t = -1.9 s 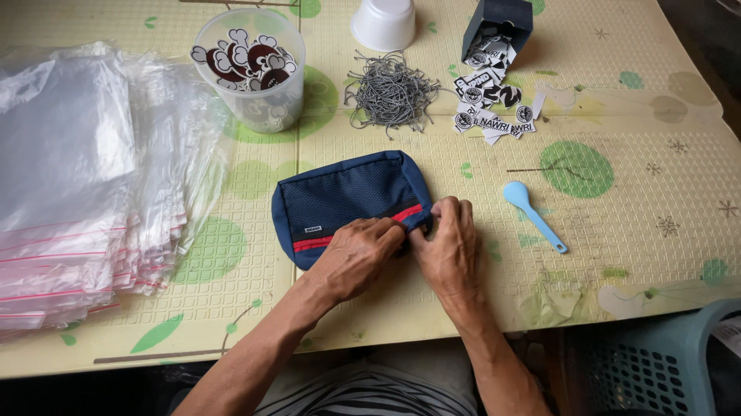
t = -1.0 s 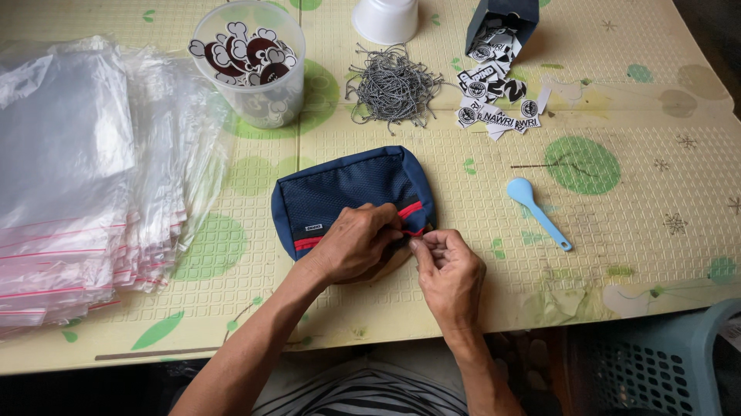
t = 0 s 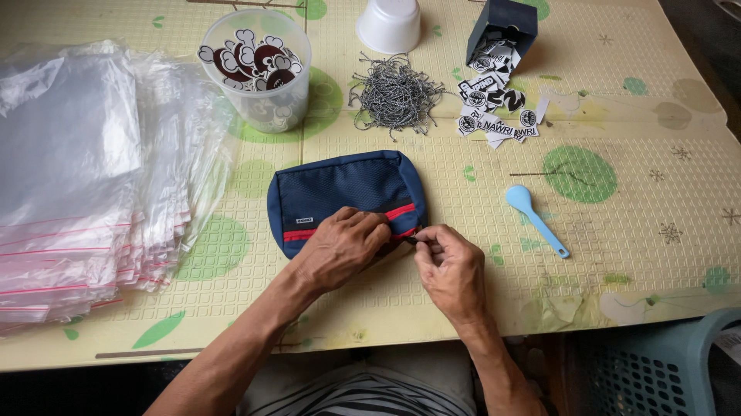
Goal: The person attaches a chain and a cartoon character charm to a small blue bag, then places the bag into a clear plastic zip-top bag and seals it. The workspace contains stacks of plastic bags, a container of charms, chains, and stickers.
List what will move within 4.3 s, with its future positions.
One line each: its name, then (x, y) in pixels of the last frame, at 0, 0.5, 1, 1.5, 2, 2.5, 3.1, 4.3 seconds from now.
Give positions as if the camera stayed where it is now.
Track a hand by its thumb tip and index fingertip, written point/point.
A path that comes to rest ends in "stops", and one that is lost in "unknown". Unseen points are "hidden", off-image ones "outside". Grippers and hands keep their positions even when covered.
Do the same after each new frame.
small metal ball chain: hidden hidden hidden hidden (422, 48) (430, 47) (382, 89) (388, 97)
left hand: (383, 238)/(382, 235) (399, 246)/(398, 234) (409, 241)/(397, 227) (401, 217)/(399, 213) (393, 191)/(398, 193) (380, 107)/(375, 109) (367, 89)/(363, 79) (378, 103)/(376, 106)
right hand: (424, 245)/(419, 242) (424, 217)/(420, 219) (427, 99)/(425, 102) (400, 83)/(403, 84) (428, 41)/(427, 47) (445, 32)/(441, 38) (390, 73)/(393, 65) (394, 56)/(398, 56)

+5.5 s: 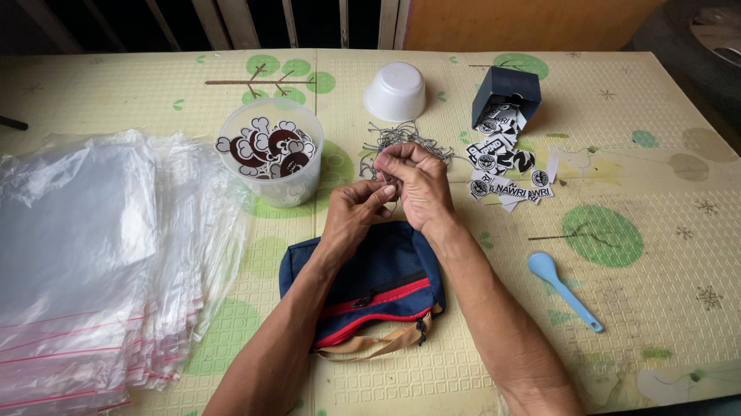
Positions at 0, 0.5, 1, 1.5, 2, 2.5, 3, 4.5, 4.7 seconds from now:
small metal ball chain: (387, 185) (375, 175) (374, 181) (368, 184) (369, 183) (388, 195) (388, 194) (381, 182) (417, 217)
left hand: (395, 187)/(395, 186) (365, 167)/(361, 149) (374, 172)/(365, 153) (367, 170)/(352, 160) (371, 168)/(359, 168) (390, 187)/(386, 180) (392, 185)/(383, 177) (377, 171)/(370, 160) (413, 207)/(405, 193)
right hand: (380, 153)/(386, 152) (373, 163)/(388, 158) (374, 169)/(380, 176) (371, 167)/(373, 164) (370, 164)/(371, 166) (380, 152)/(383, 154) (381, 157)/(386, 152) (385, 180)/(379, 175) (424, 218)/(418, 217)

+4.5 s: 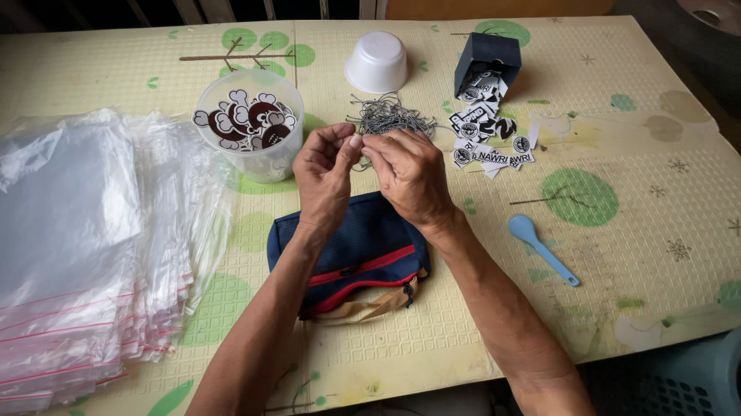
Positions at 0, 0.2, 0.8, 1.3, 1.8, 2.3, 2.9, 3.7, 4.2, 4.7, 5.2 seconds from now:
small metal ball chain: (361, 148) (398, 180) (437, 265) (429, 272) (410, 291) (406, 292) (405, 294) (408, 299) (407, 301) (408, 284) (402, 279)
left hand: (357, 137)/(350, 128) (393, 171)/(385, 159) (413, 333)/(406, 312) (399, 280)/(397, 273) (397, 280)/(399, 271) (400, 281)/(401, 274) (400, 280)/(400, 274) (399, 280)/(398, 272) (399, 281)/(398, 273) (398, 279)/(400, 272) (393, 274)/(400, 259)
right hand: (365, 145)/(358, 140) (403, 179)/(398, 179) (440, 263)/(437, 267) (432, 272)/(430, 275) (414, 288)/(411, 294) (411, 290)/(407, 297) (410, 290)/(408, 299) (407, 292)/(408, 302) (403, 295)/(405, 303) (413, 281)/(411, 285) (406, 277)/(403, 283)

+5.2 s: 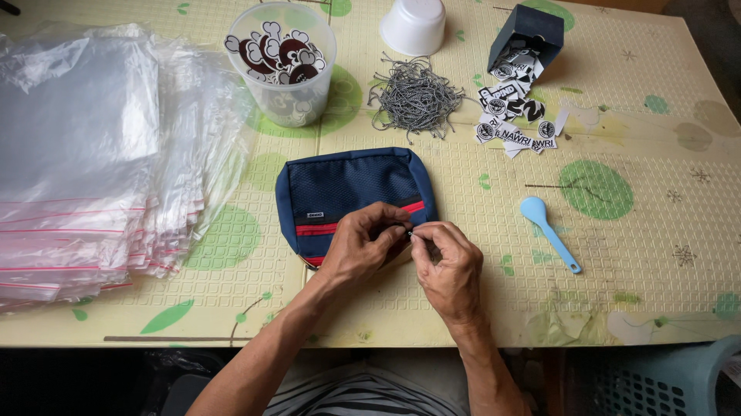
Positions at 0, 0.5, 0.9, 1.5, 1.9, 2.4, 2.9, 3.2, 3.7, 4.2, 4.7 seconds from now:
left hand: (403, 230)/(411, 217) (403, 230)/(411, 217) (405, 231)/(412, 221) (405, 235)/(410, 223) (405, 238)/(410, 224) (404, 236)/(409, 222) (405, 242)/(410, 220) (401, 239)/(408, 218) (398, 236)/(400, 210) stops

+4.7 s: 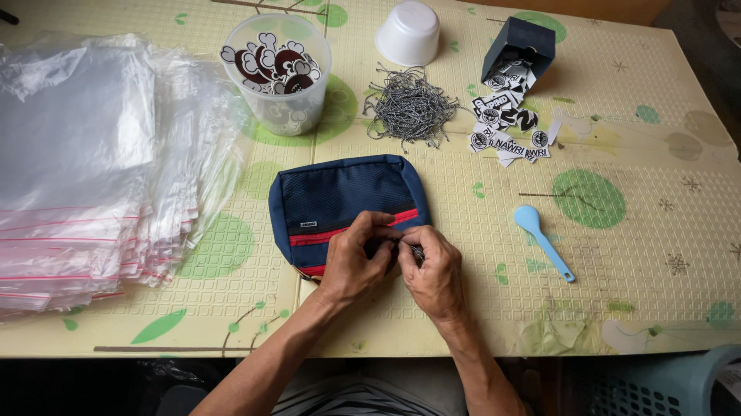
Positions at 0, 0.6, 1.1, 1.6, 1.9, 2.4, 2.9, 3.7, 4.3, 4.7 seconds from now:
left hand: (388, 248)/(395, 221) (387, 247)/(396, 226) (391, 248)/(399, 239) (398, 248)/(401, 235) (396, 247)/(400, 237) (395, 247)/(398, 237) (392, 245)/(395, 236) (394, 245)/(399, 241) (401, 247)/(402, 227) (402, 241)/(400, 229)

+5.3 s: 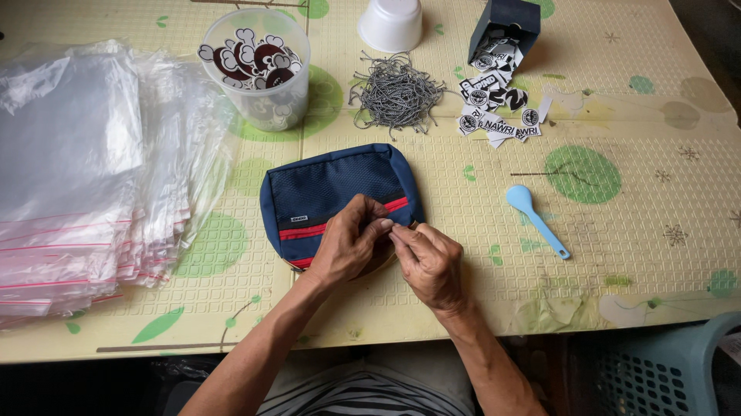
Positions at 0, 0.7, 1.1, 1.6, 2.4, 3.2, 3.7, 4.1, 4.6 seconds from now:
small metal ball chain: (393, 231) (400, 230) (409, 234) (415, 236) (421, 235) stops
cartoon character charm: hidden hidden hidden hidden (269, 39) (379, 201) (386, 212) (394, 222) (391, 238)
left hand: (388, 222)/(384, 216) (391, 229)/(389, 216) (390, 228)/(390, 217) (395, 230)/(393, 220) (254, 24)/(236, 13) (376, 211)/(355, 217) (381, 228)/(373, 225) (390, 238)/(395, 225) (383, 234)/(384, 239)
right hand: (397, 232)/(392, 233) (413, 217)/(399, 216) (390, 238)/(392, 231) (397, 237)/(395, 238) (401, 234)/(399, 240) (401, 225)/(399, 226) stops

